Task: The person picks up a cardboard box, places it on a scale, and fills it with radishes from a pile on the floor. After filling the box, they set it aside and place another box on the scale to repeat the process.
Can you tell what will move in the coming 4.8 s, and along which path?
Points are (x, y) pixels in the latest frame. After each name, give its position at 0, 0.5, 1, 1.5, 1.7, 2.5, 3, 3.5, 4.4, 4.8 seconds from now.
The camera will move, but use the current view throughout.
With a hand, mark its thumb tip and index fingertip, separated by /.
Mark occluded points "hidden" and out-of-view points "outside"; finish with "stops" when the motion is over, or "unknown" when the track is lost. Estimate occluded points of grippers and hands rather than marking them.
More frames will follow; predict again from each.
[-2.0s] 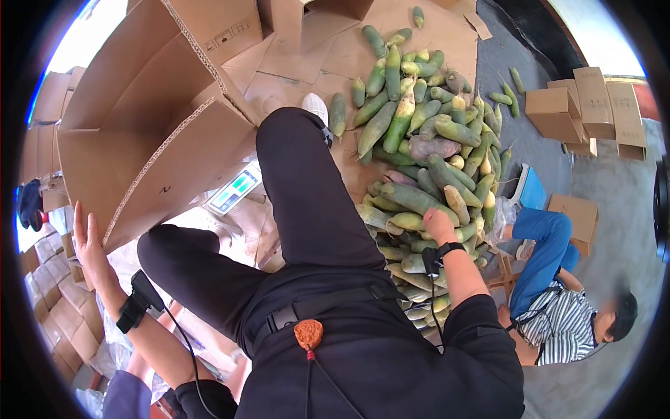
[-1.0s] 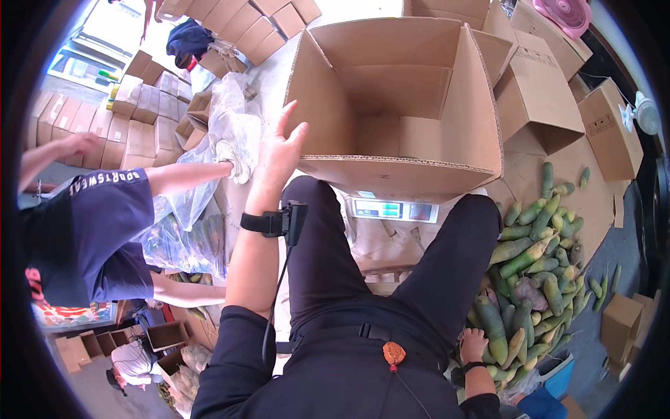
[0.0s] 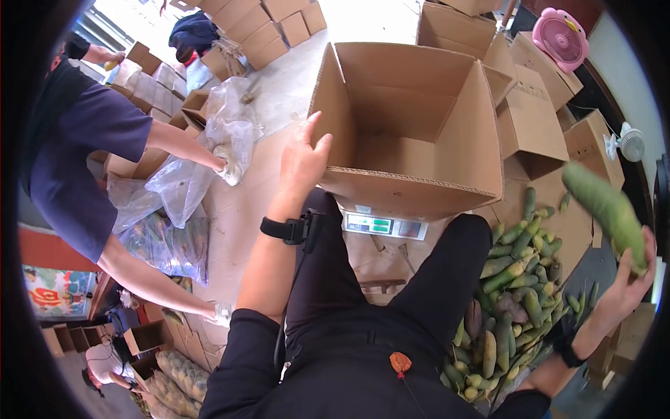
green radish with tapered tip: (605, 209) (445, 120) (417, 142) (416, 156) stops
large dark green radish: (486, 327) (486, 327) (486, 327) (486, 327) (486, 327) (486, 327) (463, 314) (470, 311) (489, 128) (445, 170)
left hand: (329, 137)/(318, 114) (327, 136)/(318, 113) (328, 135)/(317, 110) (329, 136)/(318, 111) (327, 135)/(315, 111) (329, 130)/(321, 112) (320, 125)/(311, 109) (335, 141)/(325, 122) (339, 149)/(336, 139) (341, 153)/(338, 146)
right hand: (632, 251)/(646, 236) (453, 96)/(448, 77) (411, 131)/(400, 127) (409, 120)/(396, 117) (415, 70)/(406, 66) (469, 340)/(472, 339) (447, 330)/(464, 324) (474, 307)/(463, 316) (535, 130)/(522, 134) (436, 160)/(450, 154)

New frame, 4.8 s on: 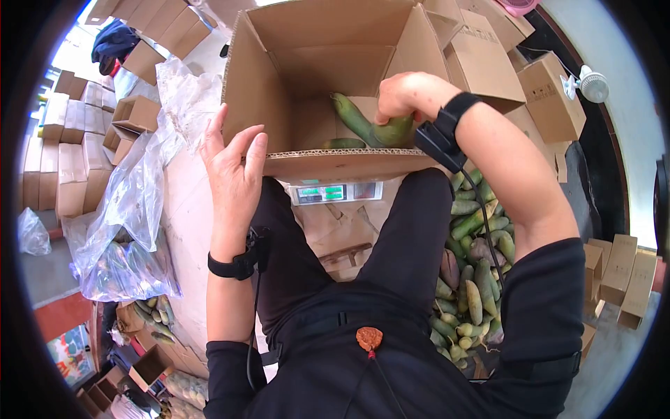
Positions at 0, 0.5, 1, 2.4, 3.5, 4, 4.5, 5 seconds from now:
large dark green radish: (393, 130) (326, 118) stops
slender pale green radish: (474, 301) (474, 301) hidden hidden (473, 292) (557, 135) (408, 129) hidden
right hand: (381, 120)/(396, 110) (457, 73)/(443, 62) (484, 263)/(485, 260) (437, 304)/(438, 297) (490, 273)/(491, 270) (619, 181)/(614, 159) (395, 103)/(392, 99) (487, 189)/(484, 188)

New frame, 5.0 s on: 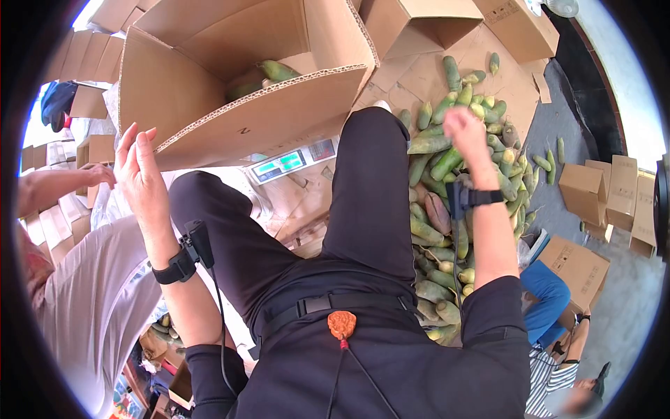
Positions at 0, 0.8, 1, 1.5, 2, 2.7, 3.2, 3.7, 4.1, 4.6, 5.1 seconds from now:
long green radish: (424, 230) (420, 220) (420, 217) (460, 25) hidden hidden hidden hidden hidden hidden hidden
green radish with yellow end: hidden hidden hidden hidden hidden (462, 271) (462, 271) (462, 271) (460, 271) (473, 272) (517, 86)
right hand: (448, 117)/(445, 116) (419, 235)/(429, 233) (427, 223)/(430, 229) (516, 88)/(517, 73) (323, 37)/(323, 14) (422, 253)/(428, 249) (423, 292)/(423, 283) (429, 289)/(437, 275) (467, 288)/(465, 289) (492, 273)/(490, 273) (594, 136)/(573, 145)

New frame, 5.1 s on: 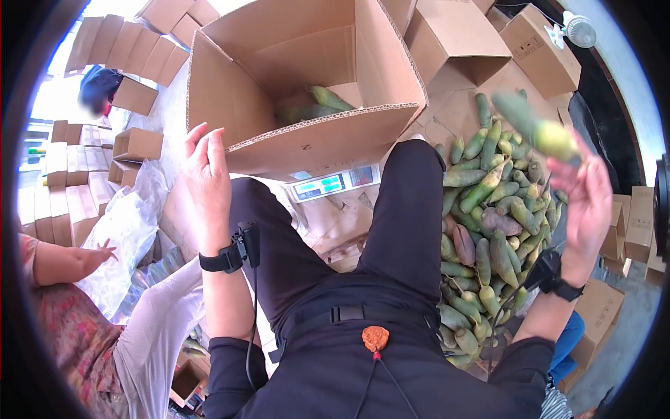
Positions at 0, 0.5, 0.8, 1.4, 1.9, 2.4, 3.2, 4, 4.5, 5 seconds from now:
green radish with yellow end: (536, 126) (370, 93) hidden hidden hidden hidden (332, 99) hidden hidden hidden
left hand: (215, 134)/(220, 131) (215, 134)/(222, 130) (216, 133)/(222, 131) (214, 130)/(219, 128) (215, 131)/(218, 130) (211, 134)/(219, 133) (218, 144)/(219, 145) (211, 133)/(214, 138) (211, 131)/(214, 137) (217, 133)/(221, 136)
right hand: (597, 163)/(580, 173) (382, 77)/(383, 80) (399, 86)/(397, 87) unknown

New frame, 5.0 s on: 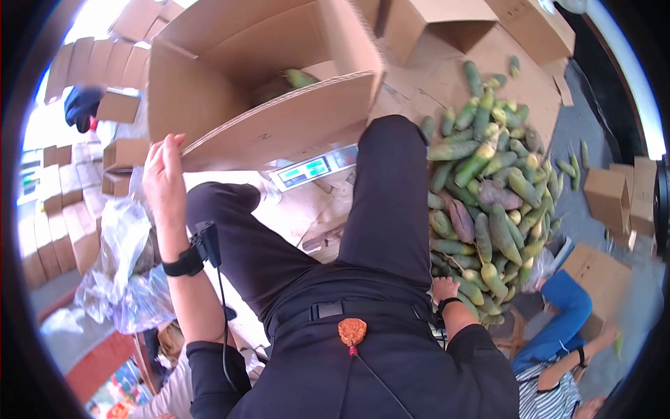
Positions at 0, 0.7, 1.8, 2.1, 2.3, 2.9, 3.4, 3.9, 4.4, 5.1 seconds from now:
thick grey-green radish: hidden (478, 279) (296, 93) (323, 74) stops
long curved green radish: hidden hidden hidden hidden hidden (446, 246) (469, 184) outside (246, 105) hidden
left hand: (170, 138)/(179, 139) (143, 145)/(140, 136) (159, 143)/(152, 128) (159, 140)/(156, 124) (160, 138)/(154, 126) (153, 138)/(150, 125) (158, 134)/(152, 122) unknown
right hand: (436, 292)/(437, 284) (484, 285)/(493, 262) (303, 85)/(301, 75) (465, 72)/(460, 61) (463, 191)/(466, 194) (431, 261)/(438, 250) (492, 196)/(500, 189) outside (447, 60)/(439, 46) (451, 243)/(451, 242)

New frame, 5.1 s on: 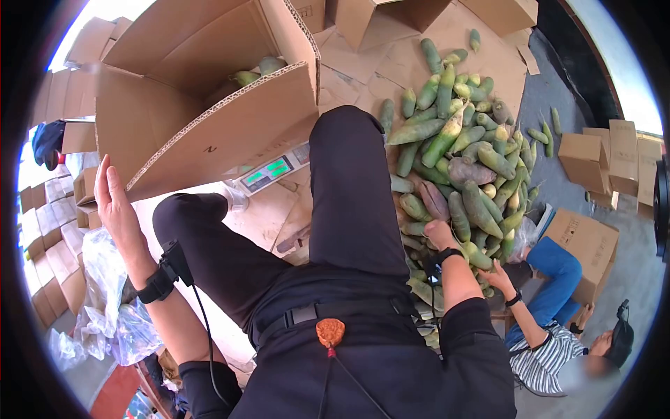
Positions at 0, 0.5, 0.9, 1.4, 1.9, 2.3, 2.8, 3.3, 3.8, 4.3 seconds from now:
open cardboard box: (204, 94) (204, 94) (204, 94) (204, 94) (204, 94) (204, 94) (204, 94) (204, 94) (195, 74) (178, 86)
pale radish with thin root: hidden hidden (445, 251) (463, 143) outside (214, 105) hidden hidden hidden hidden
left hand: (108, 169)/(107, 156) (109, 168)/(105, 156) (105, 169)/(102, 156) (101, 173)/(98, 159) (109, 171)/(101, 160) (112, 173)/(101, 161) (113, 171)/(102, 159) (111, 160)/(100, 150) (110, 143)/(106, 148) (101, 162)/(104, 165)
right hand: (427, 226)/(427, 225) (428, 242)/(430, 246) (466, 231)/(463, 228) (518, 124)/(510, 117) unknown

